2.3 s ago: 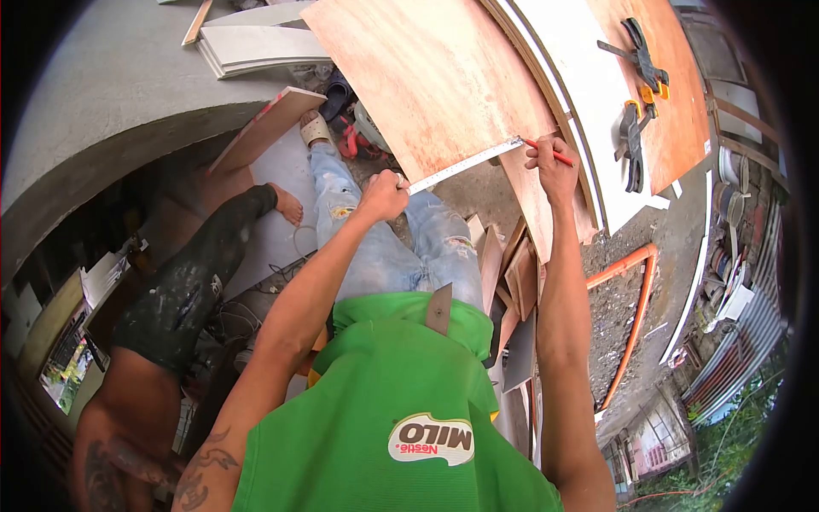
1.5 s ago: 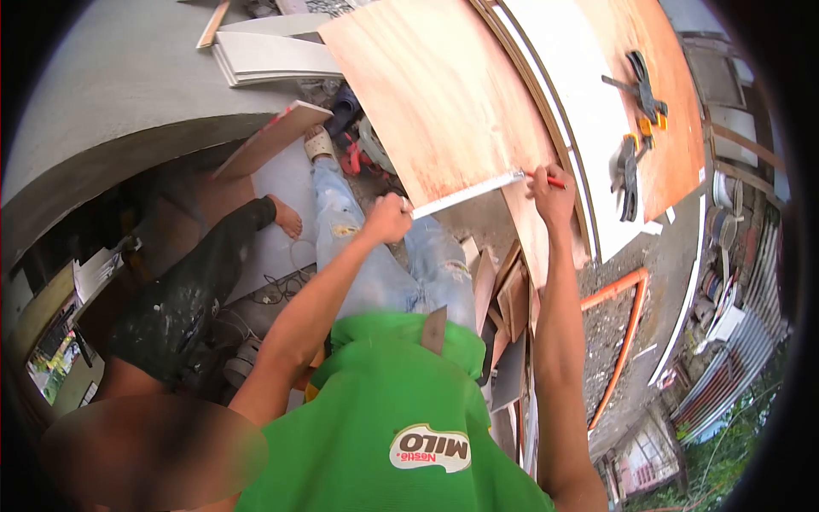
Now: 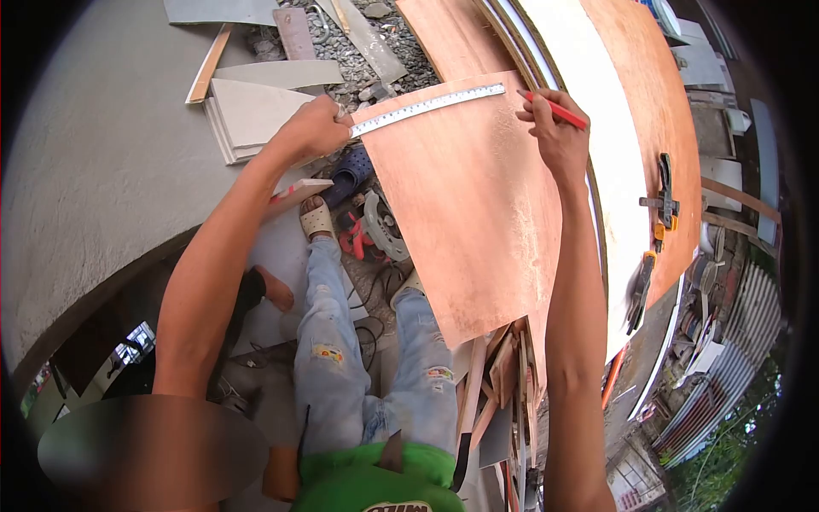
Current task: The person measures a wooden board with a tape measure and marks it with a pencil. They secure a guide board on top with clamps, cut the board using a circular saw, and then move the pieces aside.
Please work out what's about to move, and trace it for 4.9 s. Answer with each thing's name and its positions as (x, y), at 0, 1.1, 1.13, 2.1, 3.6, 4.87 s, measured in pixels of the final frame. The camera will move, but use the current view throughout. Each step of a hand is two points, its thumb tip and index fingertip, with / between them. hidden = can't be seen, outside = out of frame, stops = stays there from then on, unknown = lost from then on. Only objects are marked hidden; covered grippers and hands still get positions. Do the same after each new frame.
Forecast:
tape measure: (422, 108) (421, 103) (420, 104) (422, 105) (460, 511) (266, 474)
red pencil: (554, 109) (536, 73) (536, 74) (536, 73) (504, 499) outside
left hand: (339, 131)/(339, 130) (339, 130)/(339, 128) (338, 130)/(339, 127) (338, 130)/(339, 126) (495, 511)/(494, 473) (276, 475)/(275, 460)
right hand: (538, 94)/(531, 95) (516, 68)/(515, 74) (516, 69)/(515, 76) (513, 69)/(516, 75) outside/(476, 493) outside

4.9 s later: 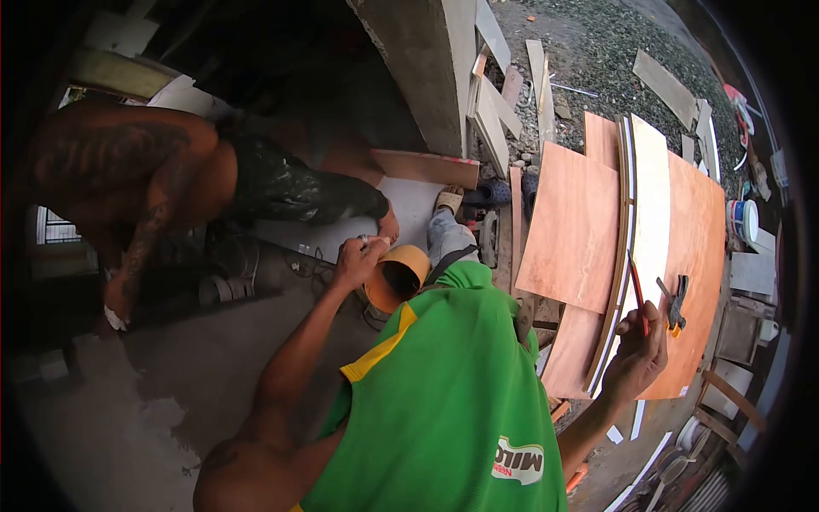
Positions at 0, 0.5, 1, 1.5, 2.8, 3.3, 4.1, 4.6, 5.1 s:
tape measure: (366, 243) (381, 231) hidden hidden hidden hidden hidden hidden hidden
red pencil: (639, 297) outside hidden hidden hidden hidden hidden hidden hidden
rectangular plywood board: (572, 228) (572, 228) (572, 228) (567, 228) (548, 236) (543, 238) (540, 238) (538, 234) (550, 251)
left hand: (383, 242)/(383, 242) (402, 230)/(383, 215) (526, 228)/(513, 213) (546, 199)/(540, 199) (526, 208)/(522, 208) (521, 210)/(518, 211) (520, 210)/(511, 211) (533, 199)/(515, 197) (568, 278)/(554, 270)
right hand: (654, 323)/(646, 302) (683, 506)/(686, 495) unknown

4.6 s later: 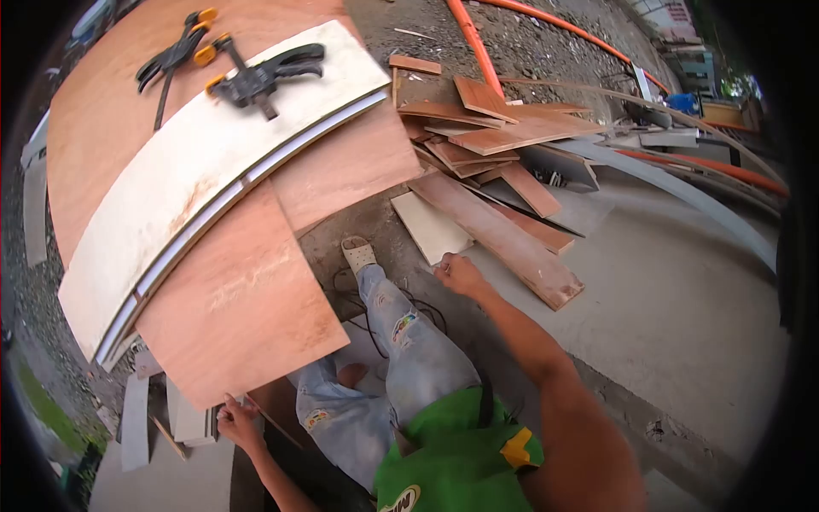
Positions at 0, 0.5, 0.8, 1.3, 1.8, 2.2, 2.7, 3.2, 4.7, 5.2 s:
narrow reddish plank: (535, 229) (535, 229) (535, 229) (535, 229) (535, 229) (515, 213) (520, 210) (528, 220) (540, 218) (540, 218)
left hand: (225, 394)/(243, 411) (253, 314)/(262, 342) (201, 312)/(191, 336) (174, 268)/(146, 294) (179, 268)/(149, 292) (184, 253)/(141, 288) (175, 256)/(143, 279) (175, 258)/(148, 274) (179, 292)/(147, 311) unknown
right hand: (435, 270)/(446, 270) (463, 240)/(467, 248) (453, 253)/(457, 263) (440, 243)/(443, 249) (543, 240)/(557, 222) (545, 247)/(552, 234) (563, 234)/(563, 227) (558, 233)/(560, 230) (471, 107)/(464, 121) unknown

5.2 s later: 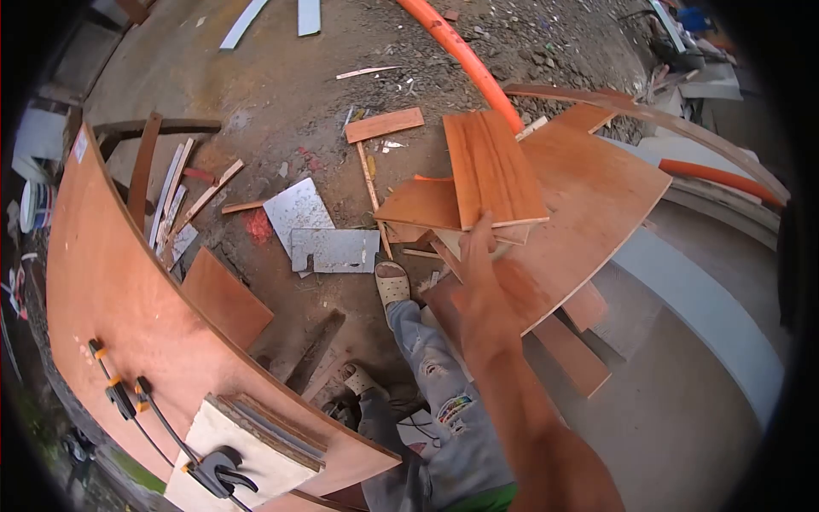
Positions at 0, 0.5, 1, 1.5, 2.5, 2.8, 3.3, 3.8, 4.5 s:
bunch of orange-brown plywood offcuts: (490, 200) (501, 229) (637, 468) (631, 315) (603, 290) (603, 290) hidden hidden hidden
long white wooden guide strip: (530, 129) (530, 129) (530, 129) (530, 129) (530, 129) (530, 129) hidden hidden (212, 509)

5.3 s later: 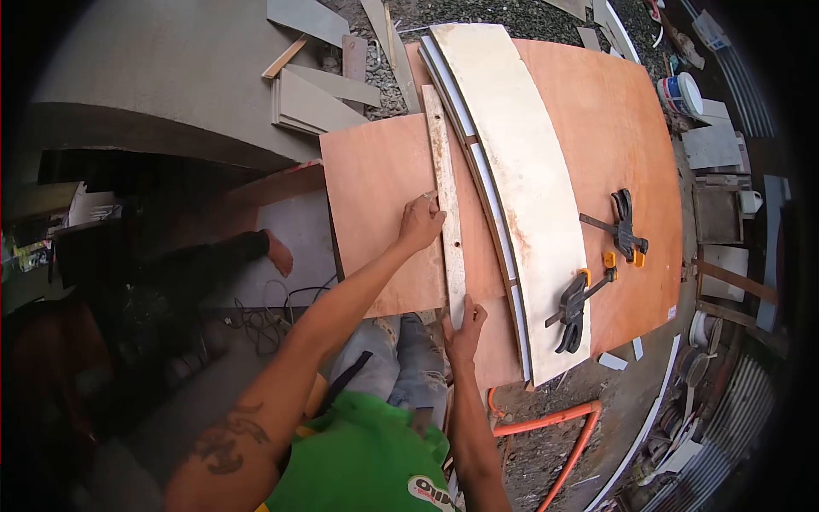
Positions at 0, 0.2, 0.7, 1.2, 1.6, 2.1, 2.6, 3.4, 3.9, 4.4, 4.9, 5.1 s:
long white wooden guide strip: (447, 205) (452, 204) (459, 203) (464, 200) (462, 221) (453, 221) (461, 212) (452, 201) (454, 203) (442, 201) (439, 188) (435, 185)
left hand: (442, 213)/(436, 201) (444, 211)/(435, 198) (441, 212)/(434, 195) (439, 213)/(433, 193) (442, 214)/(443, 192) (463, 219)/(439, 178) (467, 205)/(447, 163) (468, 223)/(447, 174) unknown
right hand: (447, 317)/(470, 295) (452, 314)/(474, 292) (453, 315)/(471, 292) (454, 314)/(471, 291) (455, 328)/(481, 303) (455, 333)/(473, 316) (468, 314)/(485, 294) (455, 310)/(471, 290) (465, 317)/(480, 296) (567, 330)/(593, 305) (538, 342)/(559, 331) (438, 340)/(438, 338)

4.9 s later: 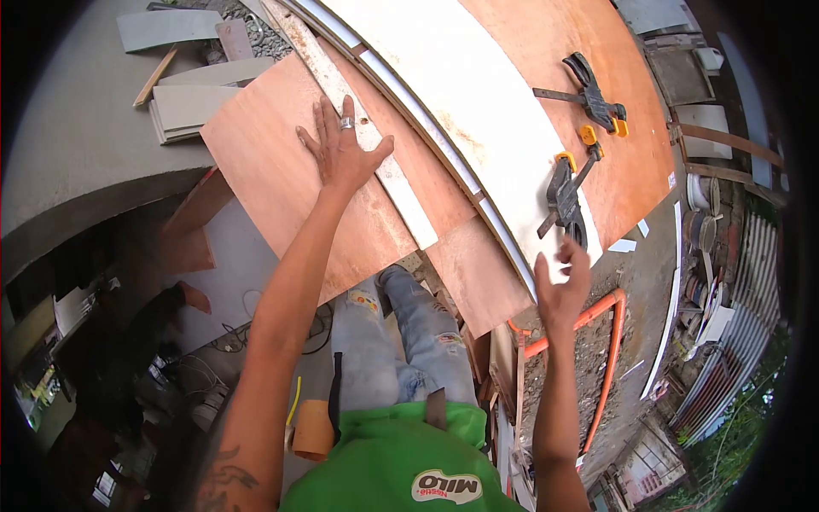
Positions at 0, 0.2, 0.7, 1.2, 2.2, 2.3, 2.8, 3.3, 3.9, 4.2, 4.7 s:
long white wooden guide strip: (360, 123) (354, 120) (342, 123) (343, 125) (345, 127) (341, 122) (345, 116) (351, 125) stops
black and orange bar clamp: (564, 196) (564, 196) (564, 196) (564, 196) (564, 196) (565, 192) (566, 359) (442, 312) (432, 275) (445, 276) (426, 263)
left hand: (388, 141)/(348, 98) (388, 141)/(348, 96) (371, 142)/(336, 92) unknown
right hand: (537, 260)/(558, 238) (413, 298)/(415, 293) (350, 235)/(355, 243) (372, 241)/(370, 243) (562, 234)/(586, 213) (558, 227)/(579, 210) (530, 393)/(539, 382) (434, 347)/(446, 334) (431, 305)/(443, 287) (439, 312)/(445, 304) (423, 283)/(429, 271)

